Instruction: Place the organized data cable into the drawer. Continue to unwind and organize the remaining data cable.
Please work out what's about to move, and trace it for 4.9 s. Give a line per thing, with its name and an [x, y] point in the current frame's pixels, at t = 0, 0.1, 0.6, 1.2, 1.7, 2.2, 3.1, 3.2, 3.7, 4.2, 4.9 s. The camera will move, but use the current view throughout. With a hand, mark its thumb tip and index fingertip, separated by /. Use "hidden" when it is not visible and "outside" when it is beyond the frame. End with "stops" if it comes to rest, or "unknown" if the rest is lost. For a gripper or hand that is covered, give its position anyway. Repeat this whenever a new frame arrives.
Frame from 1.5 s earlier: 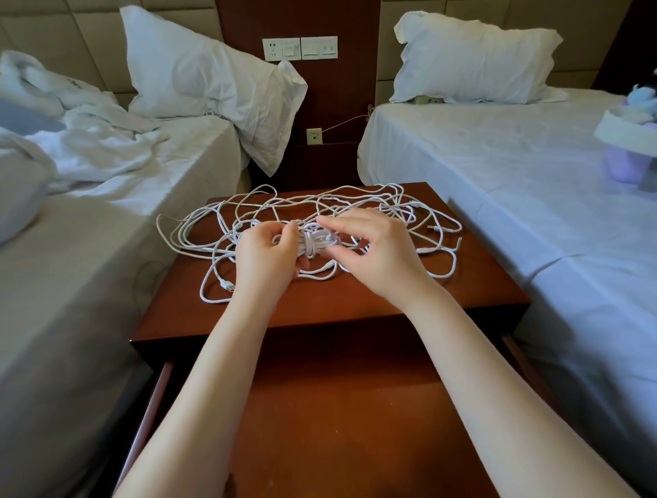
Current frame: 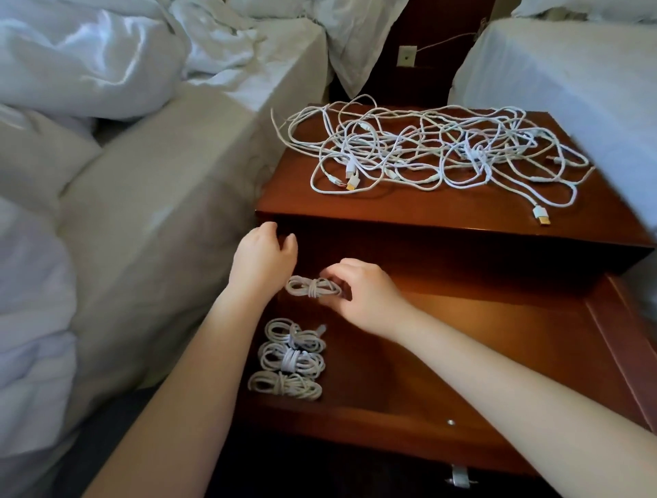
coiled white data cable: [313, 287] [308, 292] [297, 314] [314, 310] [314, 310] [314, 310] hidden hidden hidden hidden hidden
long white data cable: hidden hidden hidden hidden hidden hidden hidden hidden [512, 133] [502, 145] [474, 145]
left hand: [287, 229]/[275, 229] [290, 236]/[280, 245] [294, 241]/[282, 245] [295, 236]/[287, 240] [390, 178]/[389, 181] [473, 166]/[470, 142] [495, 149]/[494, 132] [505, 143]/[506, 136] [533, 95]/[528, 103] [501, 146]/[499, 154] [489, 158]/[471, 173]
right hand: [313, 295]/[318, 275] [309, 298]/[314, 279] [306, 309]/[292, 299] [315, 311]/[305, 290] [416, 194]/[410, 178] [531, 169]/[529, 159] [512, 182]/[513, 184] [510, 182]/[512, 185] [516, 179]/[516, 183] [518, 133]/[517, 105] [477, 140]/[463, 137]

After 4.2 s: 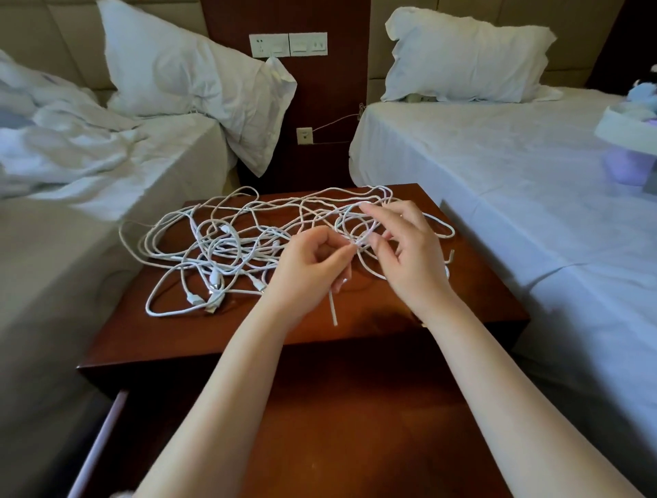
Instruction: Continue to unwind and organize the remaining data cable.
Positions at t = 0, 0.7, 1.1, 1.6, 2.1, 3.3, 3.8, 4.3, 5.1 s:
long white data cable: [357, 242] [327, 248] [281, 265] [292, 256] [317, 251] [281, 250] [325, 262] [308, 253] [244, 237]
left hand: [354, 246]/[353, 255] [340, 265]/[319, 290] [253, 214]/[264, 230] [258, 228]/[266, 249] [326, 259]/[331, 290] [249, 235]/[261, 253] [329, 278]/[317, 307] [308, 246]/[318, 270] [238, 222]/[253, 242]
right hand: [371, 228]/[364, 200] [334, 239]/[323, 234] [289, 276]/[302, 291] [318, 244]/[320, 245] [326, 226]/[318, 224] [322, 246]/[317, 255] [345, 231]/[333, 216] [321, 277]/[310, 275] [297, 259]/[304, 266]

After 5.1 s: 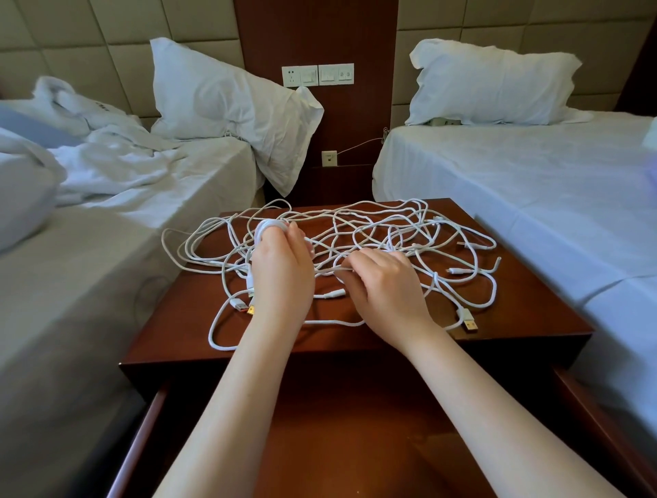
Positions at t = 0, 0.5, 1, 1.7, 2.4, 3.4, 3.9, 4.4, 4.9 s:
long white data cable: [287, 238] [324, 256] [345, 269] [288, 234] [290, 242] [320, 236] [268, 234] [291, 242] [298, 250]
left hand: [283, 222]/[296, 243] [310, 242]/[308, 272] [358, 281]/[339, 304] [277, 205]/[293, 216] [294, 235]/[295, 260] [328, 222]/[341, 226] [274, 225]/[302, 243] [288, 238]/[292, 262] [317, 272]/[314, 274]
right hand: [339, 262]/[345, 270] [357, 247]/[357, 246] [362, 245]/[354, 243] [338, 282]/[333, 283] [361, 245]/[360, 243] [343, 271]/[341, 283] [346, 265]/[349, 271] [362, 247]/[352, 240] [396, 247]/[386, 238]

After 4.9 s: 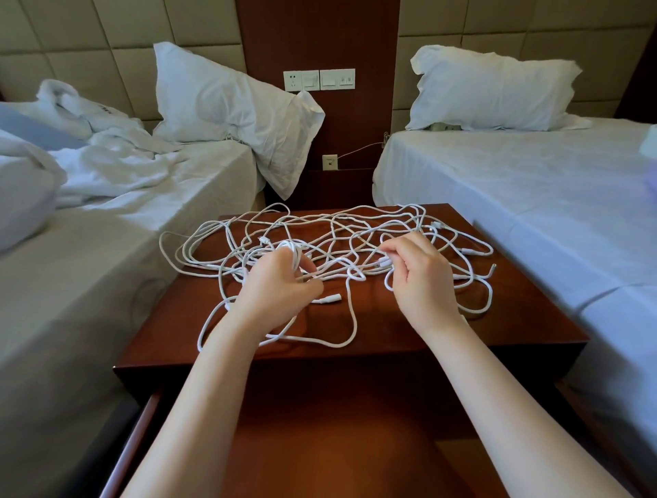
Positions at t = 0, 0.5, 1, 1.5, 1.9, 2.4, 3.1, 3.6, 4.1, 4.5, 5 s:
long white data cable: [295, 255] [255, 240] [292, 242] [289, 229] [297, 232] [352, 255] [260, 222] [304, 246] [265, 240] [298, 254] [314, 237]
left hand: [313, 276]/[310, 279] [258, 238]/[257, 254] [324, 240]/[304, 263] [308, 223]/[292, 252] [320, 243]/[301, 259] [371, 246]/[374, 288] [279, 219]/[290, 233] [326, 253]/[314, 269] [281, 238]/[270, 261] [308, 258]/[299, 276] [298, 212]/[294, 226]
right hand: [392, 252]/[382, 244] [388, 260]/[387, 261] [403, 255]/[399, 251] [330, 257]/[334, 250] [368, 218]/[360, 224] [382, 213]/[375, 225] [325, 263]/[339, 275] [378, 234]/[368, 220] [373, 244]/[365, 238] [403, 226]/[389, 233] [371, 249]/[362, 265]

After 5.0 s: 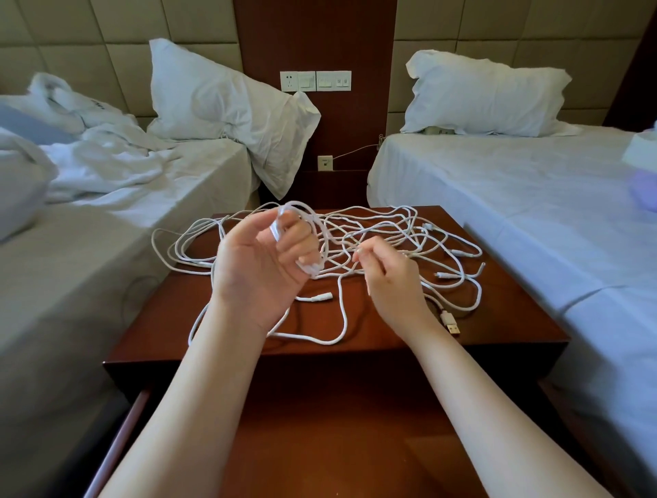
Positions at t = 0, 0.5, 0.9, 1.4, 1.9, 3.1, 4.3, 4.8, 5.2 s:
long white data cable: [305, 236] [254, 230] [295, 245] [322, 261] [308, 267] [322, 285] [326, 239] [276, 247] [305, 236]
left hand: [289, 211]/[285, 224] [273, 226]/[286, 228] [311, 249]/[304, 268] [338, 265]/[323, 283] [324, 269]/[313, 286] [311, 273]/[310, 269] [297, 225]/[314, 269] [236, 223]/[254, 259] [272, 204]/[297, 232]
right hand: [362, 249]/[353, 264] [321, 282]/[329, 291] [363, 249]/[357, 248] [361, 244]/[353, 239] [372, 247]/[355, 224] [329, 249]/[341, 278] [346, 223]/[343, 259] [296, 277]/[301, 305] [316, 270]/[327, 297]

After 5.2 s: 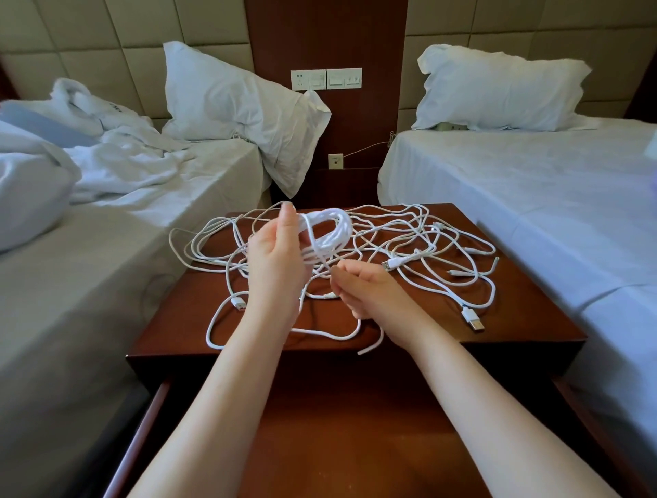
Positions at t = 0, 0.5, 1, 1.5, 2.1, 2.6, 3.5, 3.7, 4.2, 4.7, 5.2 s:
long white data cable: [318, 234] [393, 293] [379, 272] [335, 245] [394, 301] [369, 280] [365, 268] [370, 294] [362, 293] [372, 278] [368, 277]
left hand: [286, 203]/[311, 231] [395, 258]/[386, 300] [363, 251]/[359, 288] [312, 224]/[312, 247] [390, 263]/[376, 283] [350, 256]/[348, 277] [355, 234]/[338, 258] [366, 262]/[351, 278] [351, 257]/[343, 273] [365, 260]/[358, 267] [360, 257]/[355, 265]
right hand: [329, 268]/[340, 294] [382, 226]/[393, 253] [391, 212]/[395, 241] [335, 284]/[337, 299] [369, 241]/[377, 268] [359, 232]/[366, 256] [353, 264]/[359, 276] [358, 266]/[362, 275] [361, 273]/[366, 281] [373, 251]/[375, 259] [364, 241]/[364, 247]

